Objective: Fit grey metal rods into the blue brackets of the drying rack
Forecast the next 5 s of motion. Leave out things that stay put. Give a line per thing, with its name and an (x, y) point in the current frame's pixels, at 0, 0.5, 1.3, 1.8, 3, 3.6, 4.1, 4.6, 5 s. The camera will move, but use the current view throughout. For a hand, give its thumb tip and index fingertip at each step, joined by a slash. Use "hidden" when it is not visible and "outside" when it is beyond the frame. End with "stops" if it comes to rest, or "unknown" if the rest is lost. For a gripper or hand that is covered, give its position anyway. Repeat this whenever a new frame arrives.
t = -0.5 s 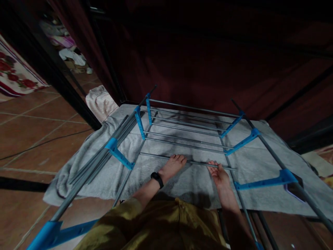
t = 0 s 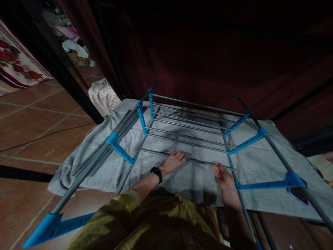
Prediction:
grey metal rod: (185, 158) (185, 157) (180, 150) (186, 145) (187, 148) (189, 151) (191, 155) (189, 155) (187, 155)
left hand: (181, 160)/(184, 160) (179, 159)/(186, 156) (178, 153)/(179, 152) (180, 148)/(180, 146) (187, 150)/(181, 149) (181, 151)/(174, 150) (182, 156)/(186, 155) (181, 156)/(188, 154) (178, 158)/(182, 156)
right hand: (219, 166)/(221, 166) (222, 166)/(223, 166) (237, 155)/(238, 153) (245, 147)/(243, 147) (248, 158)/(242, 156) (247, 159)/(240, 157) (214, 159)/(214, 159) (219, 159)/(220, 159) (224, 162)/(226, 160)

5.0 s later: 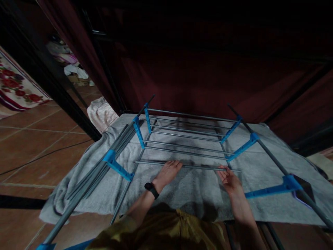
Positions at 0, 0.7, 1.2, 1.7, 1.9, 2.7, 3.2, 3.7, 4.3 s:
grey metal rod: (186, 166) (181, 170) (180, 170) (179, 169) (179, 170) (186, 178) (193, 169) (189, 162) (190, 163)
left hand: (177, 169)/(182, 167) (173, 175)/(179, 171) (171, 174)/(178, 169) (171, 173)/(177, 169) (171, 173)/(177, 169) (174, 182)/(183, 177) (172, 173)/(179, 170) (164, 164)/(172, 159) (170, 164)/(172, 163)
right hand: (225, 169)/(226, 168) (211, 199)/(211, 191) (208, 208)/(208, 197) (207, 208)/(209, 197) (200, 215)/(206, 197) (227, 194)/(224, 186) (235, 167)/(237, 170) (239, 168)/(240, 167) (231, 166)/(233, 166)

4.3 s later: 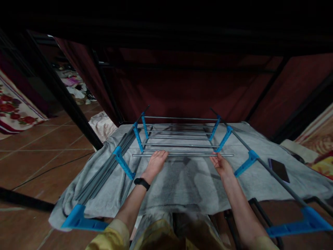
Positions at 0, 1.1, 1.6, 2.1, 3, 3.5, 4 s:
grey metal rod: (182, 156) (181, 150) (179, 155) (177, 156) (189, 160) (183, 159) (160, 154)
left hand: (165, 158)/(167, 158) (158, 156)/(159, 152) (165, 160)/(161, 159) (169, 160)/(165, 159) (153, 157)/(150, 156) (152, 153)/(149, 150) (166, 153)/(162, 147)
right hand: (215, 154)/(216, 153) (231, 138)/(228, 139) (232, 145)/(227, 146) (227, 151)/(224, 151) (216, 162)/(217, 160) (214, 163)/(214, 160) (196, 162)/(197, 160)

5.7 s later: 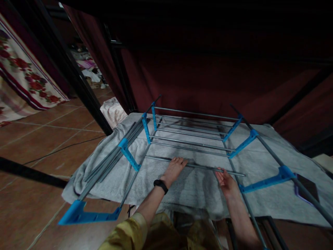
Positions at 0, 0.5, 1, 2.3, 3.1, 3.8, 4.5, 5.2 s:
grey metal rod: (191, 165) (193, 170) (190, 172) (190, 173) (189, 173) (189, 173) (189, 174) (185, 171)
left hand: (181, 166)/(187, 162) (170, 171)/(176, 167) (165, 173)/(168, 171) (166, 175)/(170, 172) (166, 175)/(169, 173) (166, 175)/(169, 172) (166, 175)/(169, 173) (163, 173)/(168, 170)
right hand: (223, 171)/(223, 170) (224, 172)/(224, 172) (222, 174)/(223, 175) (220, 175)/(223, 178) (220, 178)/(221, 177) (220, 177)/(222, 178) (220, 179)/(222, 178) (222, 175)/(222, 176)

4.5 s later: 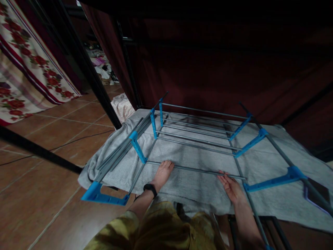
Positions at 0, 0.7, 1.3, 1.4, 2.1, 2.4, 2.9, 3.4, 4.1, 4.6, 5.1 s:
grey metal rod: (193, 169) (190, 166) (191, 167) (191, 166) (193, 167) (193, 168) (194, 168) (193, 169) (196, 158) (192, 145) (190, 141)
left hand: (171, 169)/(174, 167) (168, 167)/(173, 165) (168, 166)/(173, 163) (168, 166)/(173, 163) (168, 167)/(173, 163) (168, 167)/(173, 164) (168, 168)/(173, 164) (169, 169)/(175, 165) (173, 158)/(182, 154) (186, 147)/(187, 146) (186, 144)/(186, 142)
right hand: (224, 176)/(226, 175) (227, 172)/(227, 174) (226, 171)/(227, 173) (226, 171)/(227, 173) (225, 172)/(224, 173) (225, 172)/(225, 173) (225, 172)/(224, 173) (226, 174)/(225, 173) (238, 164)/(238, 166) (240, 149)/(241, 153) (241, 141)/(242, 146)

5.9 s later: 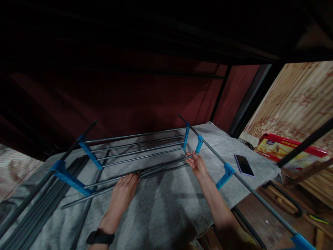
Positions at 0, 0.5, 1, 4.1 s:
grey metal rod: (142, 175) (148, 178) (150, 180) (155, 201)
left hand: (137, 180)/(139, 177) (119, 184)/(124, 183) (132, 190)/(137, 185) (139, 209)/(144, 206)
right hand: (191, 153)/(193, 154) (199, 170)/(202, 167) (200, 171)/(203, 169) unknown

